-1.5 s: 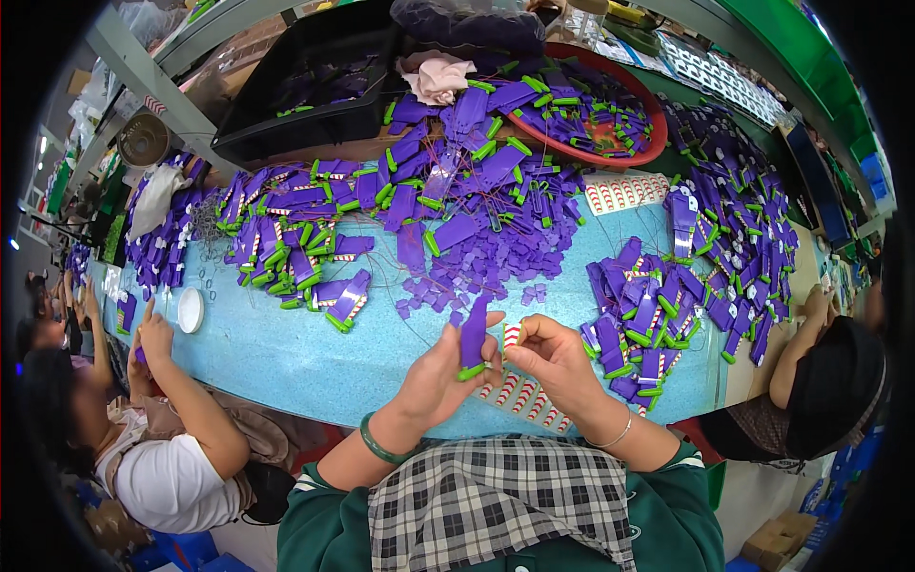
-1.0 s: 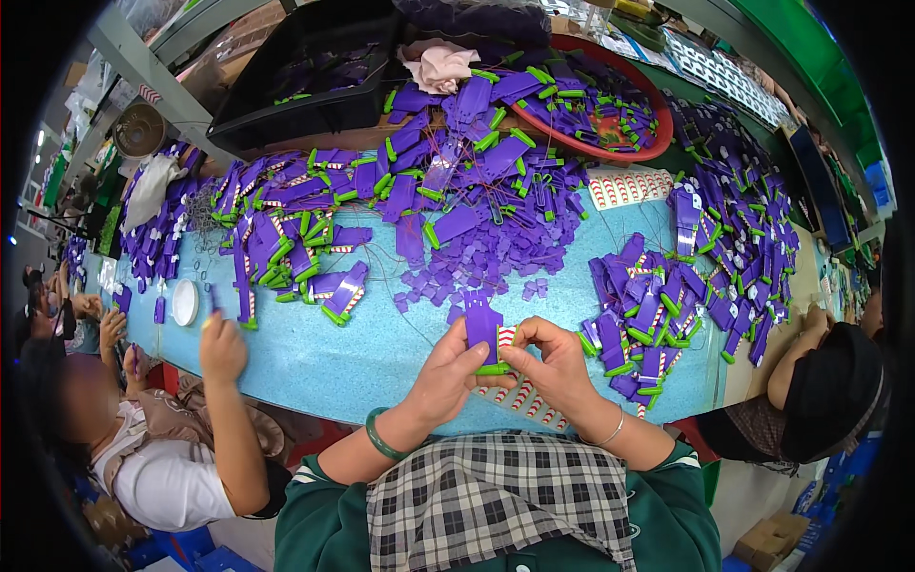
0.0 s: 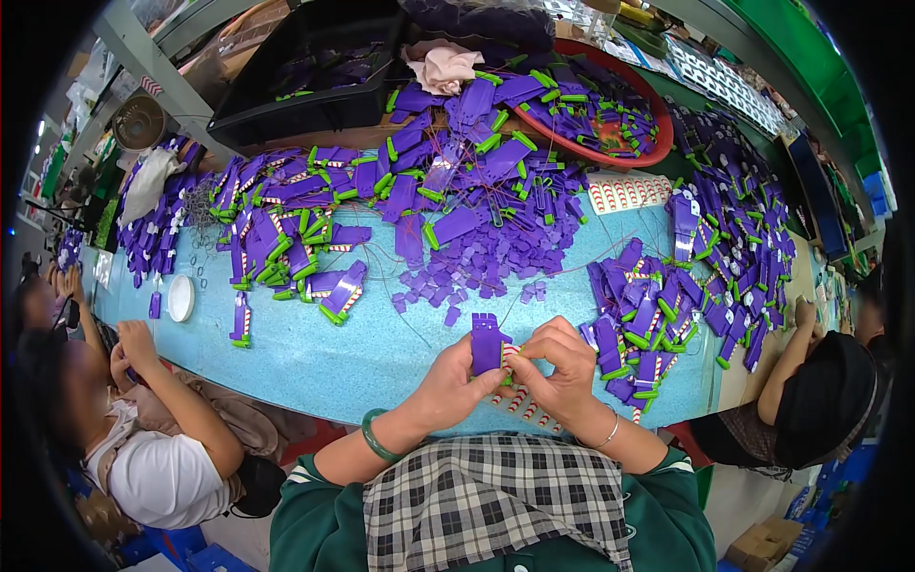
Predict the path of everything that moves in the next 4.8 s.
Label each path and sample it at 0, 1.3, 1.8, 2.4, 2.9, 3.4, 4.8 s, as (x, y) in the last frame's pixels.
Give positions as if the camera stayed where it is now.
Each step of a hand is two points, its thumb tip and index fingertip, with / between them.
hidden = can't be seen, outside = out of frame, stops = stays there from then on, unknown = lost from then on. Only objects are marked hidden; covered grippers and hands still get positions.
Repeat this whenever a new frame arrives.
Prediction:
purple toy wing with green tip: (488, 347) (506, 385) (505, 372) (539, 311) (518, 330) (490, 353) (513, 359)
red-and-white chevron sticker: (509, 356) (525, 385) (520, 363) (560, 309) (541, 332) (510, 354) hidden
left hand: (503, 372)/(509, 352) (489, 385)/(489, 396) (490, 369)/(495, 363) (491, 224)/(497, 218) (489, 328)/(491, 306) (512, 366)/(514, 349) (524, 367)/(519, 361)
right hand: (508, 357)/(521, 358) (501, 353)/(505, 367) (536, 383)/(534, 386) (556, 329)/(553, 299) (546, 350)/(536, 321) (519, 384)/(515, 352) (534, 352)/(536, 344)

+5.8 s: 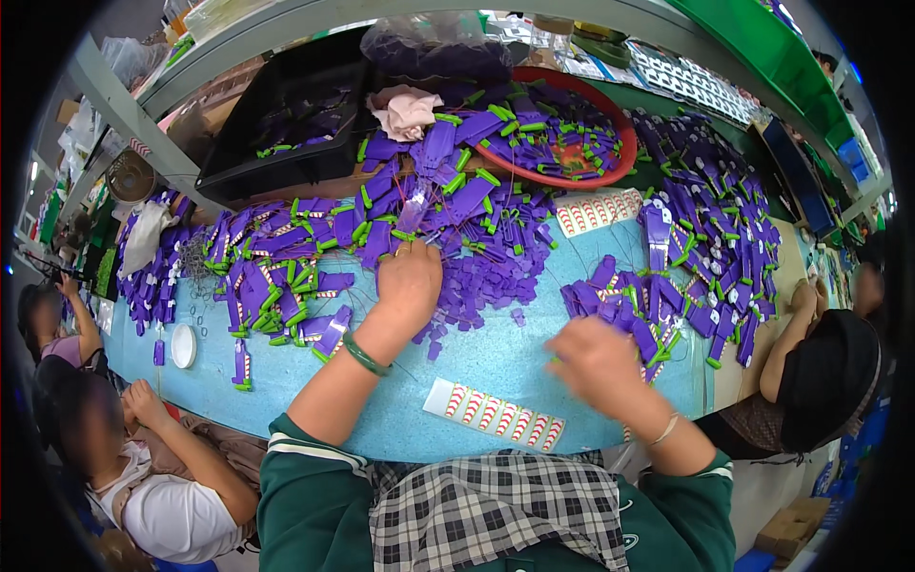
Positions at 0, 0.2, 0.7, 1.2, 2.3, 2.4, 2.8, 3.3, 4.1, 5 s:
purple toy wing with green tip: hidden hidden (444, 385) (450, 372) (465, 364) (466, 364) (472, 372) (491, 393) (496, 408) (529, 317)
red-and-white chevron sticker: (473, 408) (473, 408) (478, 410) (480, 372) (486, 366) (487, 366) (493, 379) (476, 398) (513, 404) (546, 318)
left hand: (425, 270)/(426, 259) (433, 271)/(434, 264) (456, 389)/(459, 380) (476, 383)/(479, 382) (474, 389)/(482, 350) (481, 389)/(486, 354) (491, 393)/(494, 371) (489, 387)/(496, 419) (475, 411)/(480, 420) (463, 275)/(458, 269)
right hand: (555, 366)/(557, 350) (487, 407)/(490, 392) (483, 399)/(484, 393) (496, 376)/(499, 359) (483, 378)/(493, 374) (484, 379)/(494, 376) (491, 382)/(507, 383) (476, 401)/(466, 387) (483, 376)/(488, 389) (530, 343)/(525, 332)

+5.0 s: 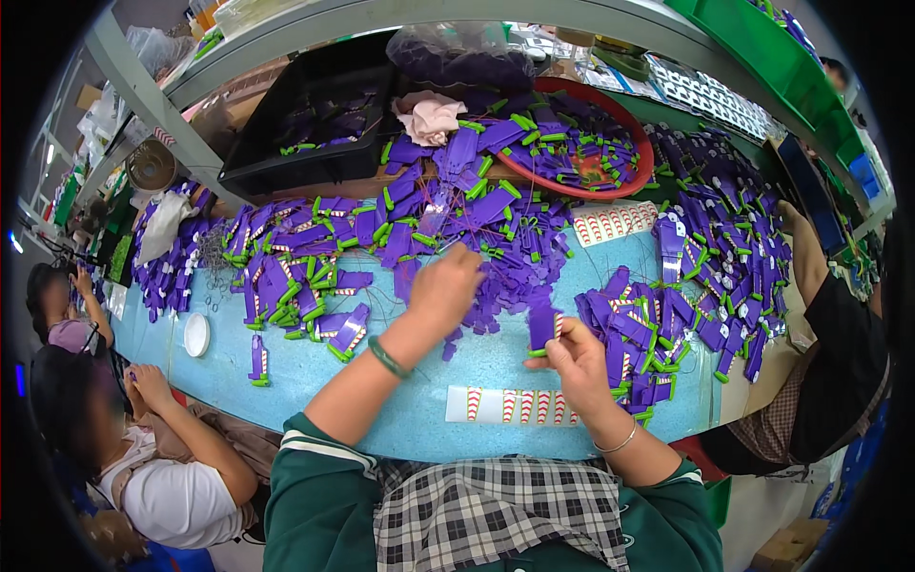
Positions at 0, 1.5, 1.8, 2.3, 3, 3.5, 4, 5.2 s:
purple toy wing with green tip: (542, 323) (485, 388) (498, 397) (377, 342) (499, 389) (502, 395) (616, 337) (617, 351)
purple toy wing with green tip: (405, 279) (405, 279) (405, 279) (405, 279) (405, 279) (405, 279) (405, 276) (448, 372)
red-and-white chevron sticker: (559, 325) (502, 382) (517, 394) (398, 346) hidden hidden hidden hidden
left hand: (479, 280)/(475, 274) (498, 400)/(499, 388) (496, 416)/(493, 401) (389, 340)/(393, 329) (510, 398)/(505, 389) (513, 401)/(510, 404) (410, 302)/(421, 290) (460, 387)/(465, 375)
right hand: (542, 349)/(538, 338) (512, 410)/(509, 384) (508, 411)/(511, 394) (539, 327)/(540, 323) (512, 385)/(520, 378) (510, 388)/(521, 385) (623, 312)/(628, 300) (494, 389)/(493, 383)

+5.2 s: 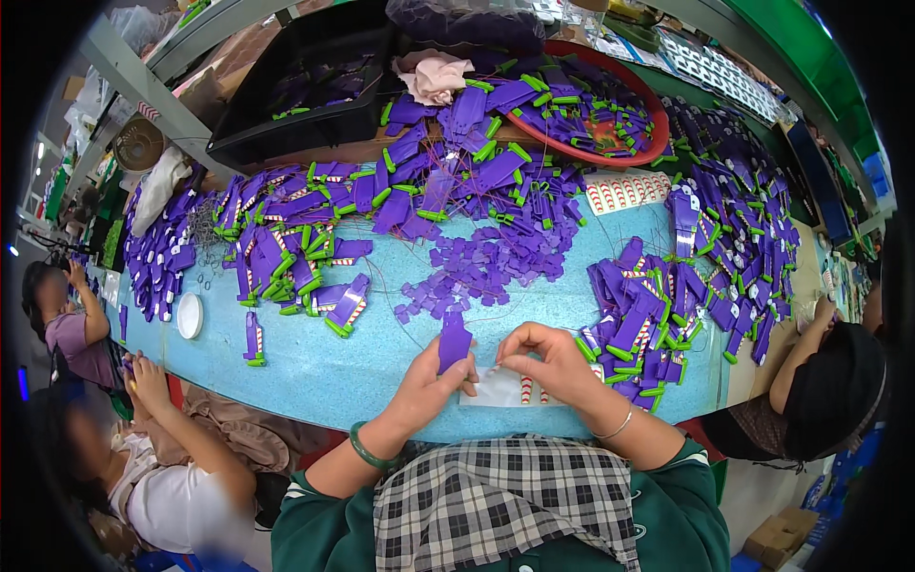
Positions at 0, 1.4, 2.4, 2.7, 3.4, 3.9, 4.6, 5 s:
purple toy wing with green tip: (455, 347) (481, 339) (501, 392) (491, 372) (516, 383) (570, 303) (527, 331) (526, 340)
red-and-white chevron sticker: hidden (505, 342) (497, 391) (509, 366) (527, 370) (586, 299) (550, 326) (552, 342)
left hand: (467, 362)/(472, 349) (492, 367)/(497, 321) (507, 370)/(516, 397) (485, 371)/(485, 373) (493, 381)/(499, 382) (513, 244)/(514, 237) (498, 342)/(500, 322) (495, 344)/(500, 325)
right hand: (503, 364)/(501, 357) (501, 356)/(509, 350) (514, 366)/(491, 357) (516, 345)/(505, 341) (522, 389)/(526, 413) (565, 318)/(566, 297) (543, 345)/(539, 317) (547, 354)/(541, 327)

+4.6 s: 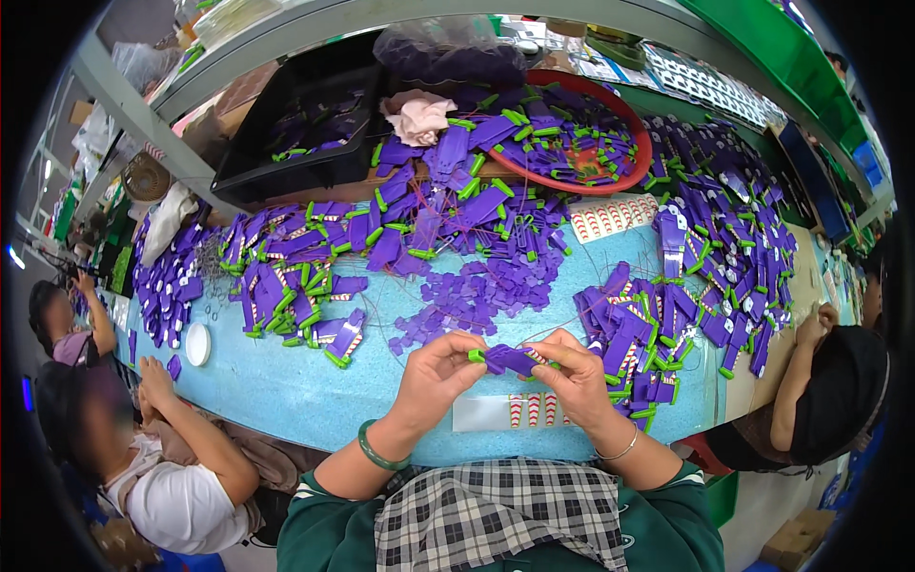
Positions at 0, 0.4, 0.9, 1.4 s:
purple toy wing with green tip: (509, 360) (510, 368) (487, 390) (476, 398)
red-and-white chevron sticker: (533, 355) (536, 369) (502, 383) hidden
left hand: (485, 371)/(486, 352) (481, 373)/(486, 355) (495, 396)/(498, 385) (476, 401)/(475, 394)
right hand: (529, 372)/(523, 347) (533, 381)/(525, 356) (509, 405)/(500, 378) (500, 393)/(506, 383)

